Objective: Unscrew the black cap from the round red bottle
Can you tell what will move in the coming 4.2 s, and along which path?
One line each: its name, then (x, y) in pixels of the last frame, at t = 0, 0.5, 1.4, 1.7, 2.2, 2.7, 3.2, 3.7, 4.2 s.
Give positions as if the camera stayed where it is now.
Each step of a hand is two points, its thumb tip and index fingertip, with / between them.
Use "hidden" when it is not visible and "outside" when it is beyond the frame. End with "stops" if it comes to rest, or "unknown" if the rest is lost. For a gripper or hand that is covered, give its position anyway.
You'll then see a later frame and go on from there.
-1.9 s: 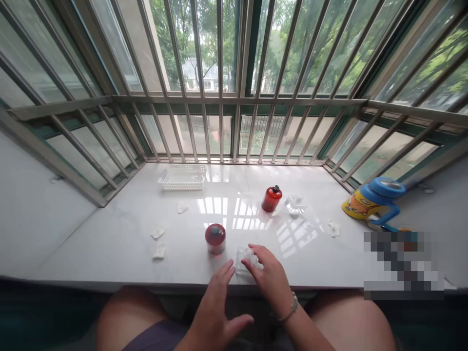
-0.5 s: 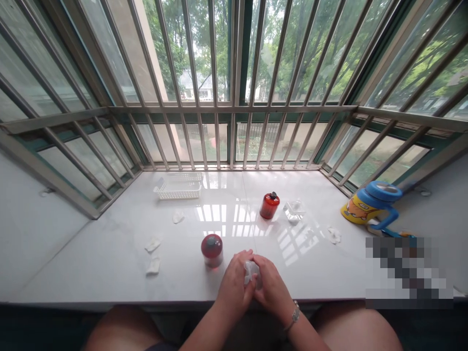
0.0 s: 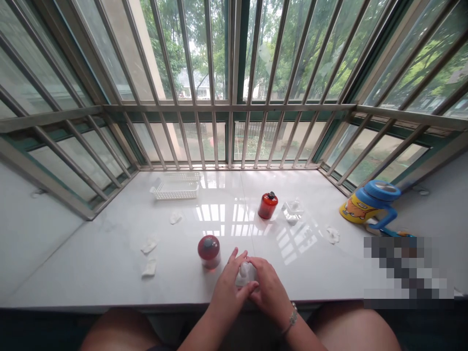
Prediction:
left hand: (253, 284)/(249, 258) (249, 291)/(250, 256) (250, 289)/(249, 255) (251, 289)/(250, 256) (243, 278)/(248, 254) (247, 292)/(246, 263) stops

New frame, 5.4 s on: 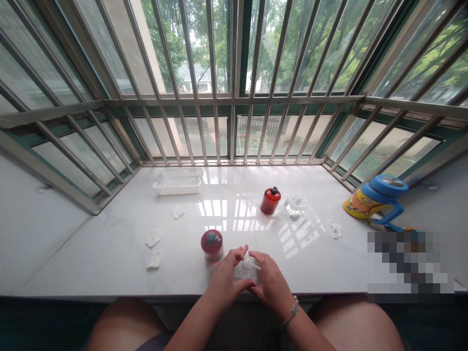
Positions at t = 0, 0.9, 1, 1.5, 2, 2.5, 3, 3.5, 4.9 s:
white pump dispenser top: (246, 263) (247, 263) (247, 263) (247, 261) (248, 260) (252, 263) (259, 262) (290, 252) (292, 220)
right hand: (245, 281)/(250, 254) (244, 281)/(249, 254) (245, 281)/(249, 254) (250, 278)/(249, 250) (247, 269)/(245, 255) (253, 269)/(251, 260) (256, 267)/(255, 258) (283, 254)/(285, 246) (270, 248)/(268, 242)

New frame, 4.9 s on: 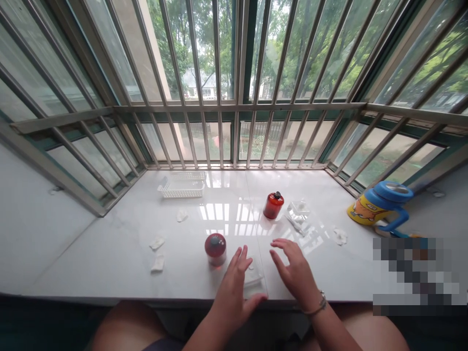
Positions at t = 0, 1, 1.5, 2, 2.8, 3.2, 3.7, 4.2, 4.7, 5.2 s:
clear square bottle: (252, 273) (254, 253) stops
round red bottle: (216, 249) (227, 259) hidden hidden (238, 277) (236, 279) (233, 281) (236, 278) (233, 279) (238, 278)
black bottle cap: (215, 241) (226, 254) hidden hidden (234, 271) (234, 273) (233, 275) (234, 271) (233, 271) (298, 253)
left hand: (259, 297)/(253, 260) (237, 265)/(227, 244) (236, 271)/(238, 257) (236, 273)/(237, 258) (246, 284)/(237, 260) (239, 278)/(236, 260) (242, 283)/(236, 260) (245, 285)/(236, 259) (248, 284)/(241, 261) (247, 288)/(237, 260)
right hand: (274, 253)/(272, 246) (245, 266)/(247, 241) (229, 269)/(222, 249) (230, 271)/(219, 252) (237, 283)/(235, 267) (237, 279)/(227, 270) (237, 278)/(224, 271) (235, 279)/(232, 269) (242, 276)/(227, 263) (291, 254)/(298, 251)

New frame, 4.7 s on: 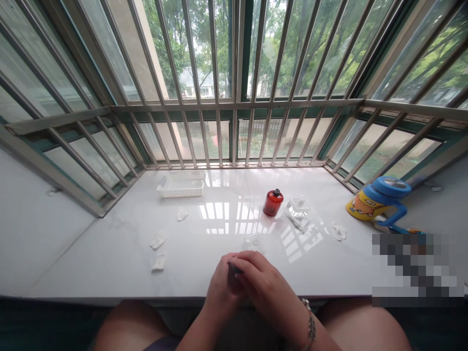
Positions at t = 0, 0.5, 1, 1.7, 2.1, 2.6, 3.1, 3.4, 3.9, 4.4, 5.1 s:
black bottle cap: (233, 268) (297, 249) (320, 254) stops
right hand: (243, 273)/(227, 261) (291, 250)/(298, 248) (314, 255)/(319, 256) (251, 293)/(249, 264) (251, 286)/(249, 263) (247, 287)/(246, 266) (246, 286)/(245, 264) (245, 287)/(245, 265) (245, 288)/(245, 264) (245, 288)/(244, 264) (247, 296)/(255, 265)

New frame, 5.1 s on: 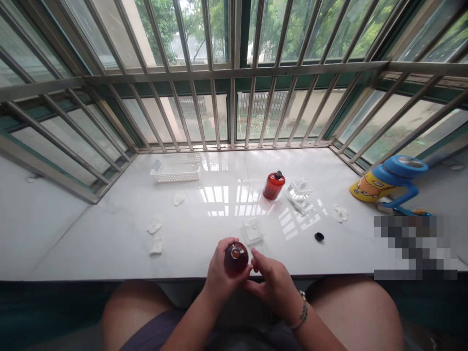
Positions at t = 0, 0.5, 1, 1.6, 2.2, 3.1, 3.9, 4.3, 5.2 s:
clear square bottle: (252, 231) (252, 231) (252, 231) (251, 230) (244, 228) (243, 229) (234, 250) (233, 253) (234, 254)
round red bottle: (236, 259) (236, 260) (236, 260) (236, 260) (236, 259) (278, 251) (272, 249) (269, 253) (269, 254)
left hand: (246, 266)/(234, 241) (246, 266)/(233, 242) (246, 267)/(233, 242) (248, 267)/(233, 241) (247, 267)/(235, 241) (251, 241)/(235, 213) (239, 261)/(232, 236) (238, 264)/(231, 238) (237, 267)/(229, 240)
right hand: (244, 278)/(252, 250) (249, 277)/(246, 243) (252, 272)/(248, 246) (254, 238)/(260, 222) (262, 261)/(255, 243) (266, 259)/(281, 238) (268, 263)/(279, 238) (258, 269)/(267, 237) (258, 267)/(268, 238)

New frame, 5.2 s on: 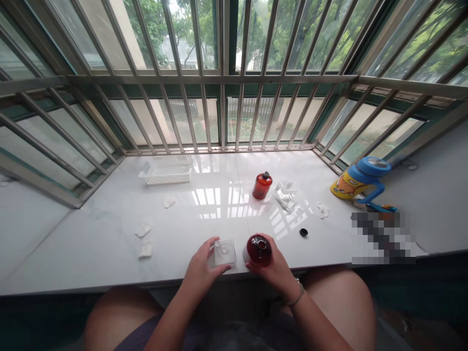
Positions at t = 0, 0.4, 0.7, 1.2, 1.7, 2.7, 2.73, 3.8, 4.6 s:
clear square bottle: (224, 253) (225, 257) (225, 259) (228, 268) (227, 265) (219, 250) (219, 249) (226, 244) hidden
left hand: (227, 265)/(219, 240) (227, 268)/(218, 239) (228, 273)/(214, 240) (231, 284)/(220, 246) (230, 277)/(220, 246) (219, 262)/(211, 235) (221, 263)/(211, 234) (232, 249)/(225, 226) unknown
right hand: (248, 264)/(257, 236) (245, 263)/(259, 238) (246, 264)/(257, 236) (246, 262)/(256, 235) (249, 255)/(262, 232) (249, 250)/(265, 231) stops

